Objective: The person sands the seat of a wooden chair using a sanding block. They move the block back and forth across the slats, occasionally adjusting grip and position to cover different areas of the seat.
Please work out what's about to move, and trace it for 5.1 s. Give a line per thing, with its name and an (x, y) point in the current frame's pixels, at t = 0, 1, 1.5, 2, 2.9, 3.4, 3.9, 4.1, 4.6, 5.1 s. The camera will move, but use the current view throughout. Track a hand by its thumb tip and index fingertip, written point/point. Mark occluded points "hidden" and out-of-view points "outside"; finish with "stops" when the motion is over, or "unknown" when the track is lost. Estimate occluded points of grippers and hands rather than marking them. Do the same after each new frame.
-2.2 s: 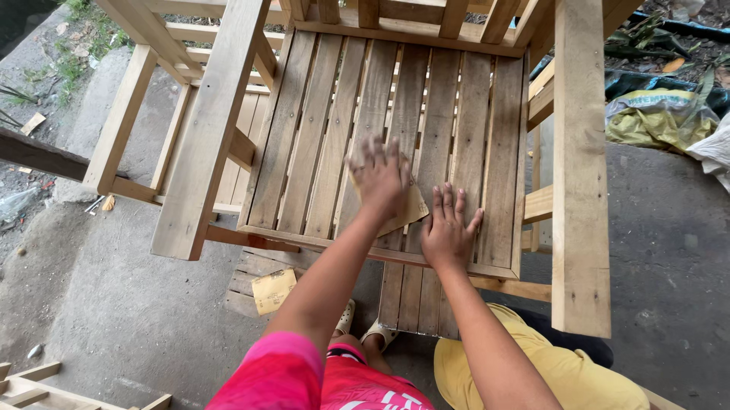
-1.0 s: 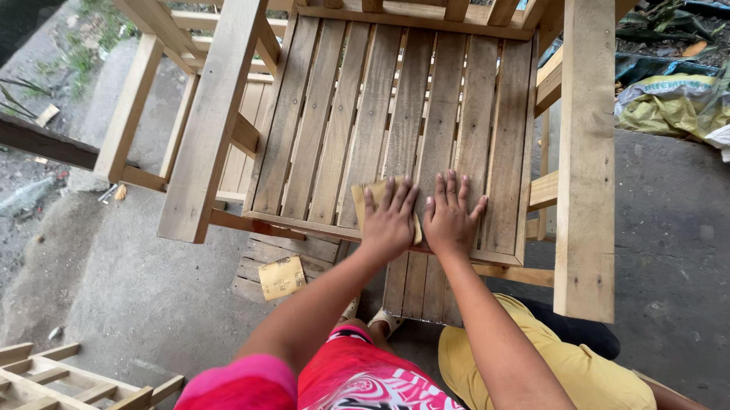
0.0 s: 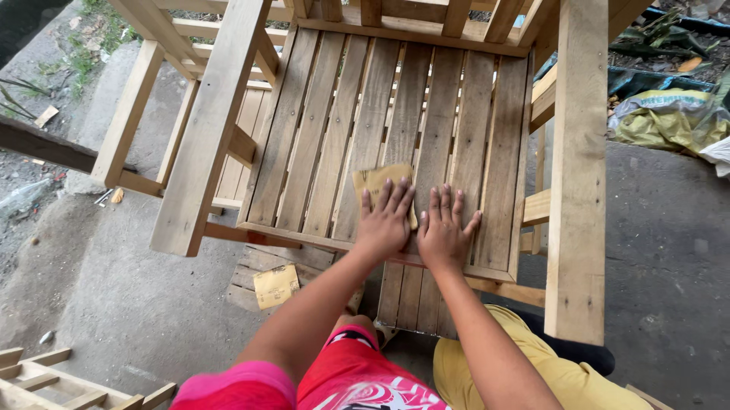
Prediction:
tan sandpaper sheet: (384, 199) (402, 146) (404, 153) (406, 141) (404, 142) (411, 157) (410, 153) (411, 151) (420, 107) (415, 131)
left hand: (410, 223)/(409, 191) (411, 187)/(420, 162) (435, 131)/(436, 108) (425, 145)/(423, 114) (427, 137)/(417, 111) (428, 154)/(426, 131) (428, 152)/(423, 143) (434, 133)/(429, 127) (447, 116)/(438, 92) (443, 144)/(430, 113)
right hand: (427, 214)/(436, 189) (445, 140)/(456, 119) (455, 138)/(468, 120) (456, 136)/(469, 118) (456, 137)/(466, 120) (443, 139)/(453, 124) (450, 137)/(457, 127) stops

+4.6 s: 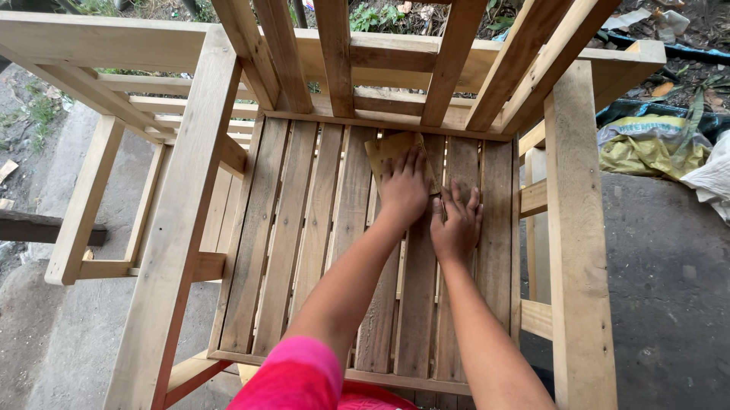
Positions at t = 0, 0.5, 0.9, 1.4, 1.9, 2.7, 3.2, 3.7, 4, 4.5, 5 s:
tan sandpaper sheet: (401, 167) (398, 194) (400, 188) (402, 177) (403, 176) (397, 198) (393, 239) (391, 235) (389, 251) (383, 278) (375, 261)
left hand: (430, 177)/(419, 151) (428, 208)/(413, 174) (432, 192)/(418, 163) (430, 187)/(418, 159) (431, 177)/(419, 151) (427, 194)/(419, 168) (421, 237)/(415, 206) (421, 227)/(414, 199) (419, 243)/(412, 213) (399, 265)/(398, 234) (395, 257)/(398, 229)
right hand: (436, 201)/(442, 189) (434, 201)/(441, 190) (434, 203)/(443, 192) (434, 204)/(443, 194) (438, 206)/(444, 193) (439, 207)/(444, 193) (437, 204)/(441, 190) (428, 235)/(434, 214) (437, 230)/(439, 212) (433, 250)/(432, 225) (429, 246)/(430, 221)

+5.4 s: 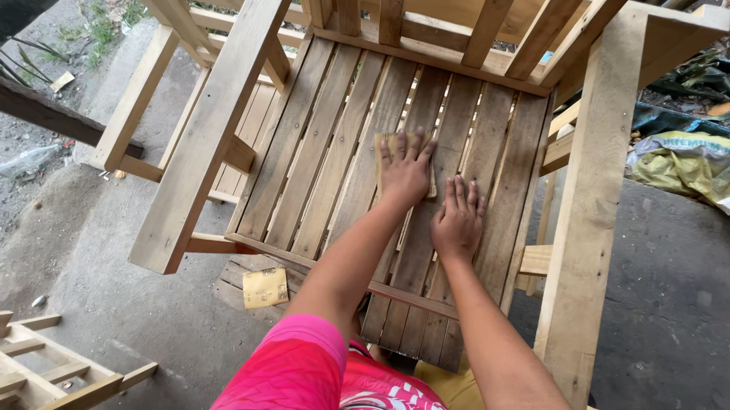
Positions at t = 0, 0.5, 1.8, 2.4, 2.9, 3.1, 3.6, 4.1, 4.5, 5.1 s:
tan sandpaper sheet: (405, 166) (408, 162) (418, 131) (416, 142) (388, 212) (393, 194) (383, 225) (386, 215) (392, 205) (394, 231)
left hand: (425, 168)/(430, 142) (428, 166)/(433, 136) (444, 136)/(437, 101) (437, 143)/(443, 111) (413, 215)/(417, 182) (409, 207)/(415, 177) (404, 228)/(407, 197) (408, 223)/(410, 191) (414, 217)/(417, 187) (384, 260)/(373, 219)
right hand: (446, 205)/(452, 178) (445, 209)/(452, 180) (444, 190)/(457, 167) (456, 182)/(463, 166) (433, 197)/(442, 179) (432, 206)/(440, 187) (423, 217)/(434, 192) (426, 220)/(435, 195) (428, 218)/(437, 194) (404, 268)/(422, 222)

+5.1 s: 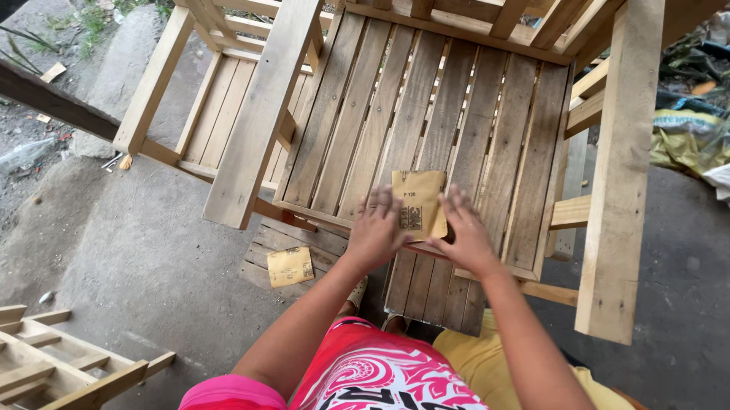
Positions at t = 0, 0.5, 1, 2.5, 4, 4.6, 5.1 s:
tan sandpaper sheet: (417, 205) (439, 186) (426, 180) (417, 210) (418, 211) (426, 194) (428, 195)
left hand: (408, 233)/(396, 194) (415, 203)/(433, 173) (419, 203)/(426, 175) (406, 235)/(412, 206) (396, 225)/(413, 197) (403, 220)/(421, 194) (407, 217)/(420, 193)
right hand: (428, 240)/(444, 196) (447, 207)/(440, 198) (431, 217)/(423, 167) (421, 232)/(419, 202) (436, 233)/(417, 200) (439, 228)/(425, 192) (446, 225)/(423, 193)

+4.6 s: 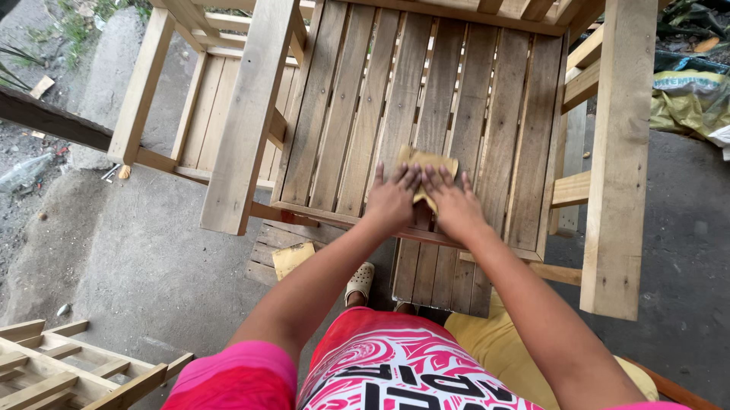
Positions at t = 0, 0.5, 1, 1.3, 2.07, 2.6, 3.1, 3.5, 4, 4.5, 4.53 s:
tan sandpaper sheet: (424, 180) (427, 181) (422, 189) (423, 165) (424, 184) (435, 145) (442, 120) (444, 110) (441, 109) (437, 112) (436, 112)
left hand: (403, 208)/(420, 181) (407, 206)/(419, 180) (402, 205)/(417, 178) (411, 196)/(414, 167) (408, 201)/(415, 175) (419, 168)/(432, 138) (428, 143)/(438, 110) (420, 121)/(441, 91) (425, 108)/(441, 87) stops
right hand: (441, 213)/(424, 178) (447, 210)/(421, 179) (445, 212)/(414, 187) (440, 188)/(419, 161) (435, 203)/(423, 173) (446, 165)/(434, 137) (452, 135)/(440, 109) (448, 121)/(439, 101) (445, 121)/(442, 97) stops

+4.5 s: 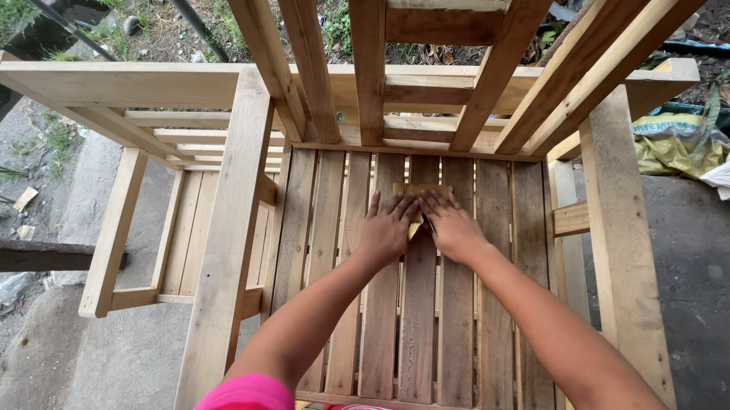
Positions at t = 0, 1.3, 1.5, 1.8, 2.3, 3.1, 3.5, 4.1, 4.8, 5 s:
tan sandpaper sheet: (421, 212) (421, 205) (423, 183) (420, 212) (423, 218) (428, 182) (426, 180) (435, 199) stops
left hand: (408, 212)/(417, 187) (419, 206)/(419, 182) (406, 203)/(408, 198) (412, 216)/(417, 189) (417, 226)/(419, 201) (421, 200)/(424, 177) (412, 200)/(416, 185) (424, 209)/(425, 196) (422, 208)/(427, 188) (425, 208)/(427, 196)
right hand: (431, 220)/(421, 193) (435, 219)/(421, 188) (434, 201)/(421, 176) (434, 228)/(419, 196) (436, 235)/(423, 203) (440, 201)/(429, 177) (438, 197)/(427, 171) (450, 219)/(436, 184) (445, 207)/(438, 183) (452, 214)/(437, 184)

